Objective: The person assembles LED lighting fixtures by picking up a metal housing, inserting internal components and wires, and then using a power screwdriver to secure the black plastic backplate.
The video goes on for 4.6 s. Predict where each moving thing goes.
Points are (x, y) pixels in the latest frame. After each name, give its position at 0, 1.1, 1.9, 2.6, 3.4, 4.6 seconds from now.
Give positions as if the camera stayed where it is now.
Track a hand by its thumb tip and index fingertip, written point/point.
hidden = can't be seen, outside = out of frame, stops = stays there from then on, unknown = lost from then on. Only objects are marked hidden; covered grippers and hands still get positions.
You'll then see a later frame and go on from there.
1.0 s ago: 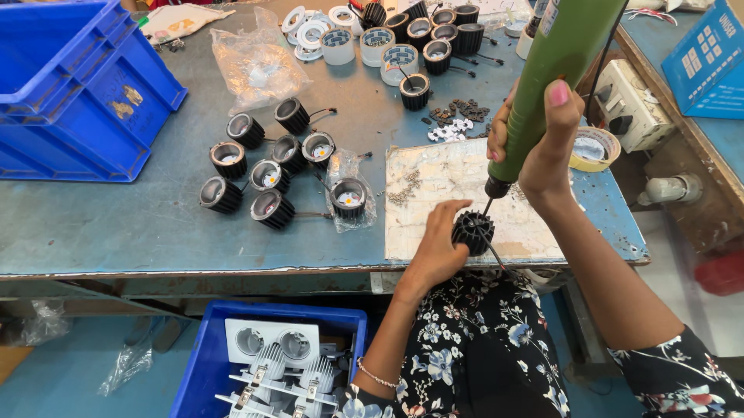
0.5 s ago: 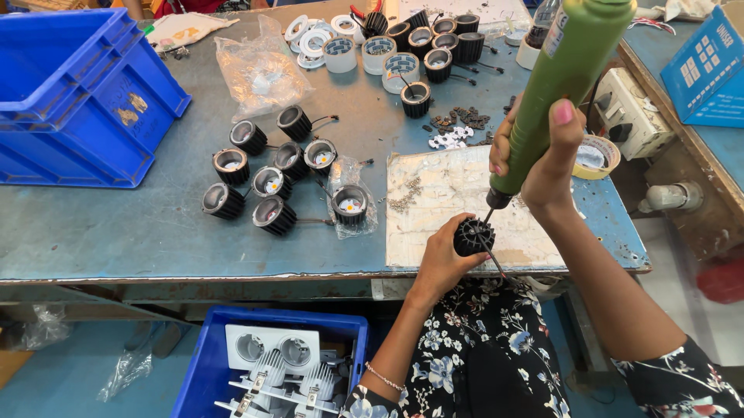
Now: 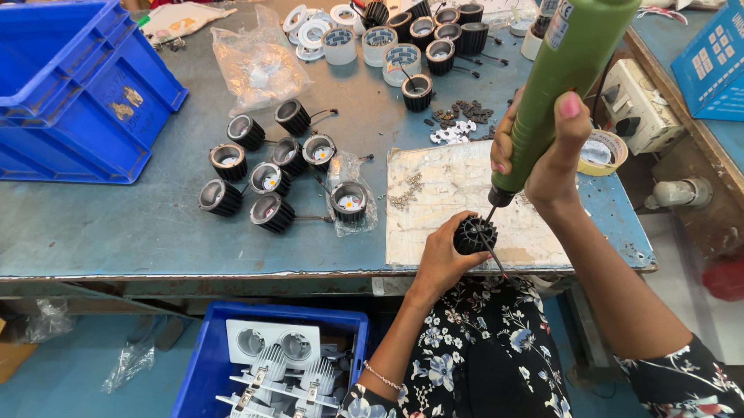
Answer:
green electric screwdriver: (555, 87) (566, 75) (637, 79) (674, 78) (584, 112) (557, 118)
right hand: (577, 99)/(517, 122) (596, 95)/(521, 118) (736, 80)/(602, 98) outside/(640, 96) (650, 133)/(565, 133) (621, 124)/(537, 146)

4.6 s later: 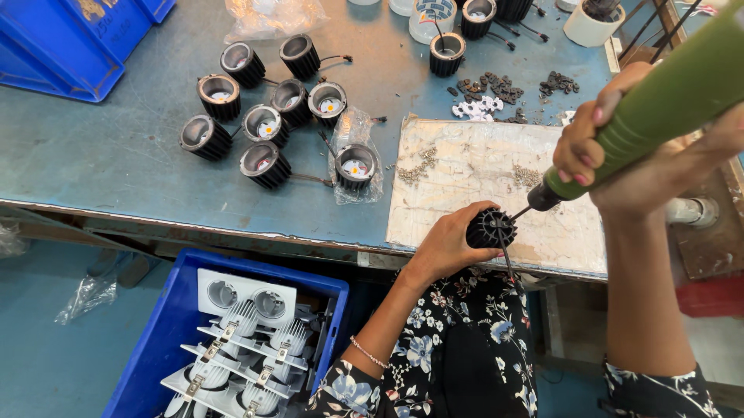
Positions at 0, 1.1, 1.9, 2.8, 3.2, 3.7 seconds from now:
green electric screwdriver: (649, 110) (652, 101) (644, 103) (644, 113) (632, 107) (614, 112)
right hand: outside/(605, 139) (740, 124)/(605, 131) (726, 123)/(589, 132) (743, 140)/(609, 130) (692, 125)/(602, 126) (668, 142)/(575, 131)

